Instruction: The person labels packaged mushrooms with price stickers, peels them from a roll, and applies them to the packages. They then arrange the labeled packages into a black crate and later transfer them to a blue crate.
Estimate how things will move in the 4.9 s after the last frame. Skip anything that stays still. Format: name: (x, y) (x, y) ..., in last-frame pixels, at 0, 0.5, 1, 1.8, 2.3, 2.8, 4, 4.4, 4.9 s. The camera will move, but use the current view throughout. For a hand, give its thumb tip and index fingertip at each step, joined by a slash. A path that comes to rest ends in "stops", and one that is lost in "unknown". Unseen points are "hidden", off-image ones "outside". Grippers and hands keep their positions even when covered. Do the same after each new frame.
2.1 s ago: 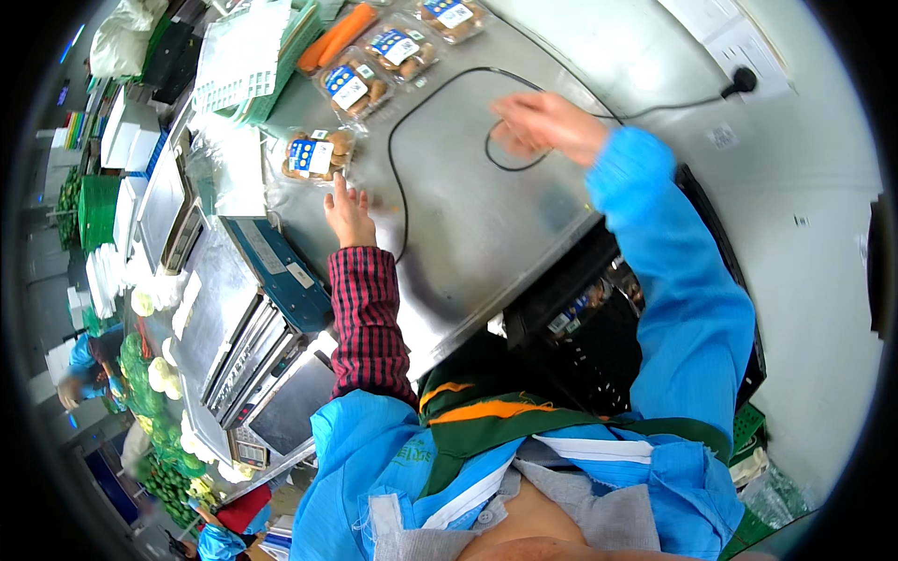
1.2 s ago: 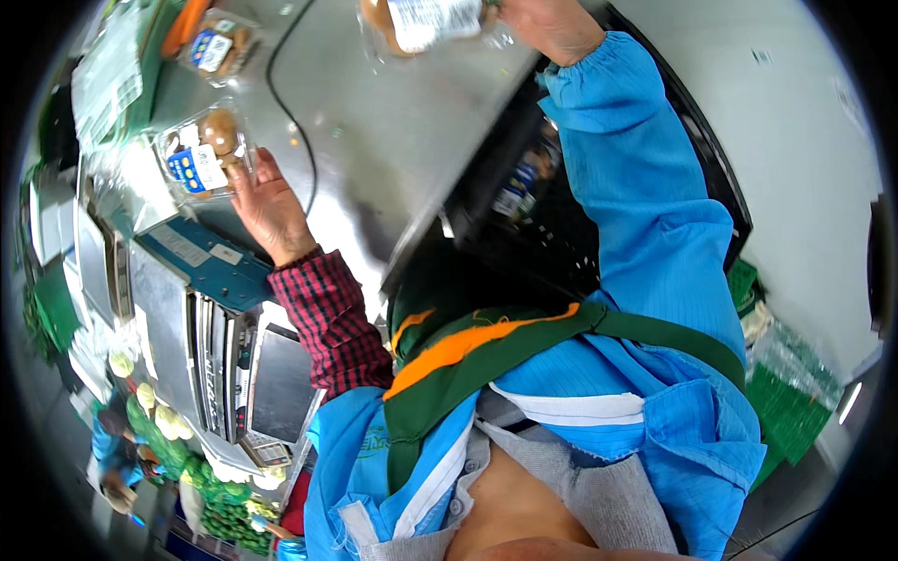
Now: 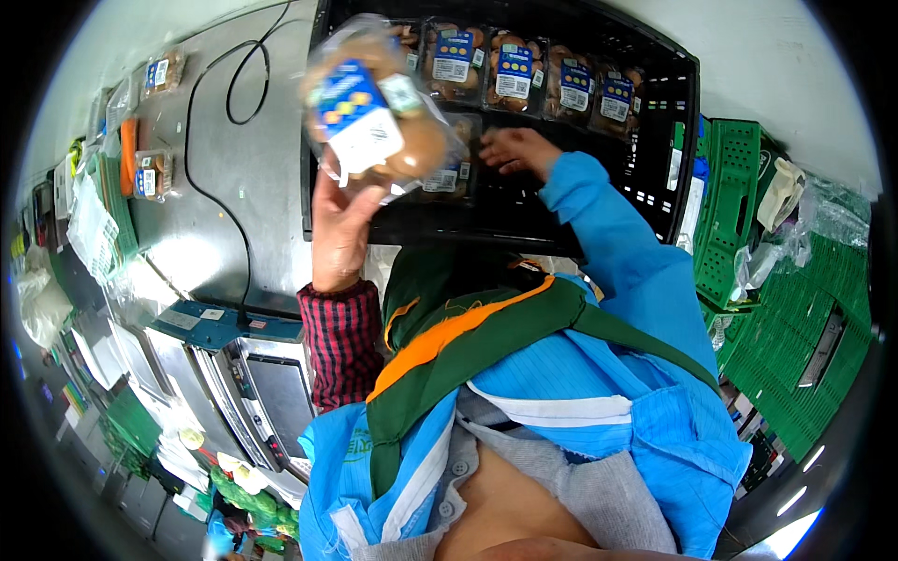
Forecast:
clear mushroom package with blue label: (372, 109) (516, 166) (505, 155) stops
clear mushroom package with blue label: (152, 175) (152, 175) (152, 175) (152, 175) (159, 174) (150, 179) (239, 183) (342, 146) (609, 169)
clear mushroom package with blue label: (163, 72) (163, 72) (163, 72) (163, 72) (163, 72) (158, 84) (566, 175) (553, 171) (552, 173)
left hand: (383, 192)/(354, 141) (439, 203)/(432, 158) (349, 164)/(341, 138) (190, 150)/(191, 150) (169, 181)/(169, 186) (162, 195)/(162, 200) (204, 239)/(222, 184) (289, 190)/(311, 150) (577, 199)/(563, 171)
right hand: (492, 139)/(487, 149) (525, 153)/(519, 146) (577, 119)/(596, 105) (559, 51)/(558, 41) (205, 50)/(215, 37) (166, 70)/(176, 65) (577, 180)/(570, 175) (565, 184)/(574, 178) (634, 159)/(629, 139)

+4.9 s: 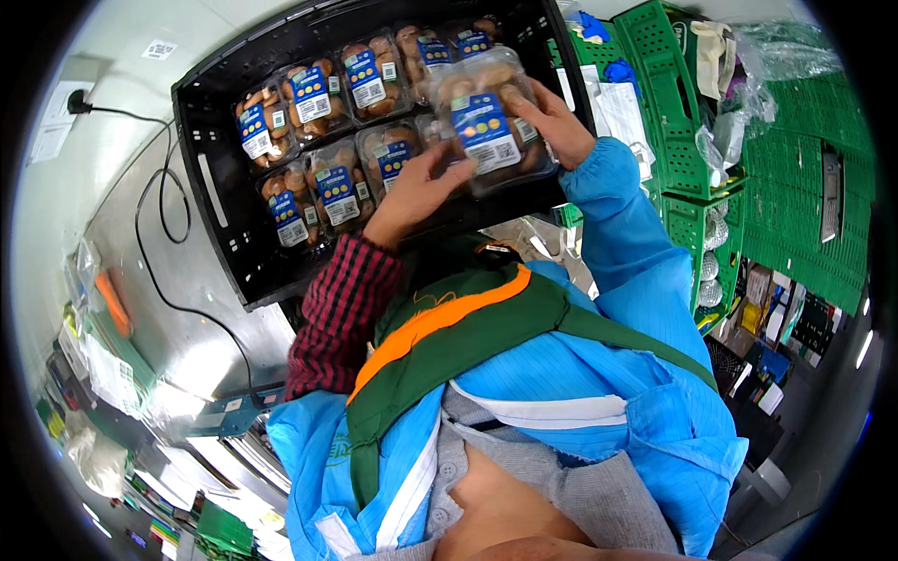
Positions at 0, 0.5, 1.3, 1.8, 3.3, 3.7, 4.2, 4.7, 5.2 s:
clear mushroom package with blue label: (488, 123) (514, 137) (502, 140) hidden (505, 142) stops
clear mushroom package with blue label: (428, 56) (428, 56) (428, 56) (424, 56) (304, 102) (308, 97) (312, 91) (485, 50) (488, 43)
clear mushroom package with blue label: (474, 38) (474, 38) (474, 38) (474, 38) (459, 52) (438, 55) (432, 59) stops
left hand: (467, 170)/(451, 148) (456, 181)/(465, 126) (451, 168)/(453, 129) (402, 115)/(399, 76) (287, 131)/(302, 113) (288, 128)/(303, 114) (297, 121)/(308, 109) (433, 82)/(420, 57) (452, 90)/(433, 47)
right hand: (508, 100)/(503, 81) (519, 124)/(538, 112) (488, 119)/(486, 99) (440, 97)/(438, 55) (443, 85)/(484, 34) (429, 80)/(469, 35) (419, 84)/(455, 40) (494, 55)/(510, 35) (484, 52)/(520, 28)

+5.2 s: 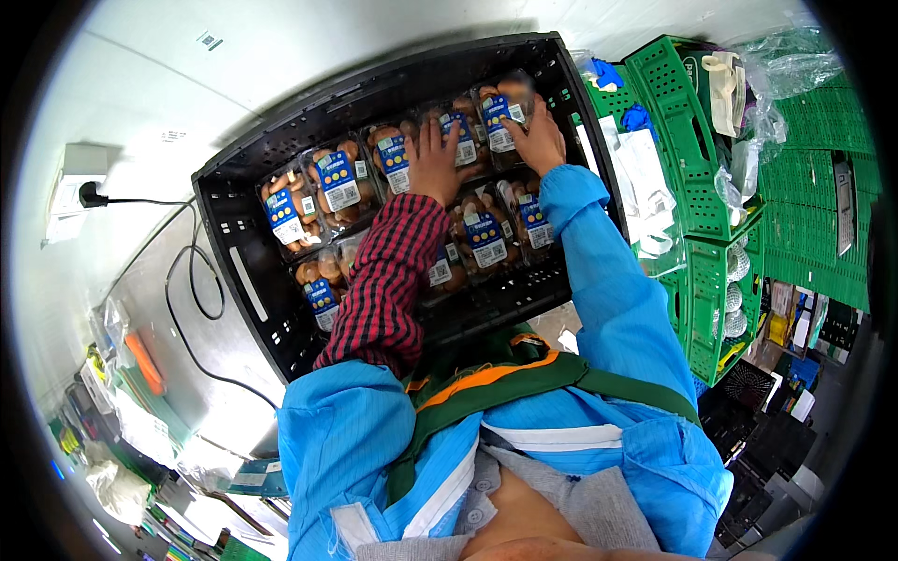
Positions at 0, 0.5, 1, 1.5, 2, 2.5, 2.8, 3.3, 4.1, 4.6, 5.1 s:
long white label backing strip: hidden hidden hidden hidden hidden (432, 343) (420, 347) (449, 373) (536, 443) (532, 524) (545, 524)
left hand: (474, 167)/(451, 122) (469, 168)/(444, 126) (459, 170)/(434, 129) (331, 370)/(307, 356) (534, 382)/(516, 389) (531, 380)/(508, 398) (521, 380)/(498, 397) (504, 389)/(501, 386) (543, 442)/(527, 440) (511, 546)/(514, 537) outside
right hand: (502, 124)/(535, 93) (490, 130)/(520, 95) (478, 129)/(506, 96) (462, 378)/(426, 359) (462, 350)/(458, 346) (433, 336)/(428, 331) (425, 348)/(415, 336) (471, 372)/(472, 366) (538, 439)/(535, 433) (469, 425)/(442, 419) (529, 433)/(525, 430)

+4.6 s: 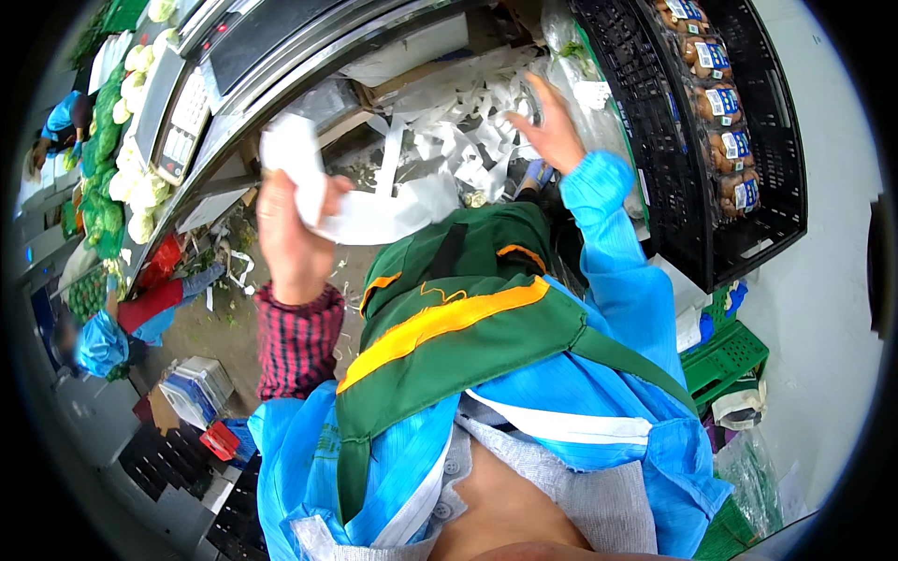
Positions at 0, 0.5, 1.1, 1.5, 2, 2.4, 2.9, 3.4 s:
long white label backing strip: (351, 213) (262, 279) (392, 206) (435, 178) (421, 176) (596, 176) (657, 258) (754, 308)
left hand: (279, 178)/(310, 178) (101, 351)/(97, 351) (395, 208)/(396, 200) (430, 186)/(428, 184) (403, 140)/(421, 147) (478, 263)/(482, 267) (654, 228)/(638, 239) (783, 255)/(771, 259)
right hand: (504, 120)/(513, 86) (453, 218)/(444, 216) (417, 209)/(419, 202) (444, 169)/(444, 169) (414, 211)/(412, 182) (609, 170)/(587, 160) (638, 305)/(664, 274) (754, 311)/(745, 293)

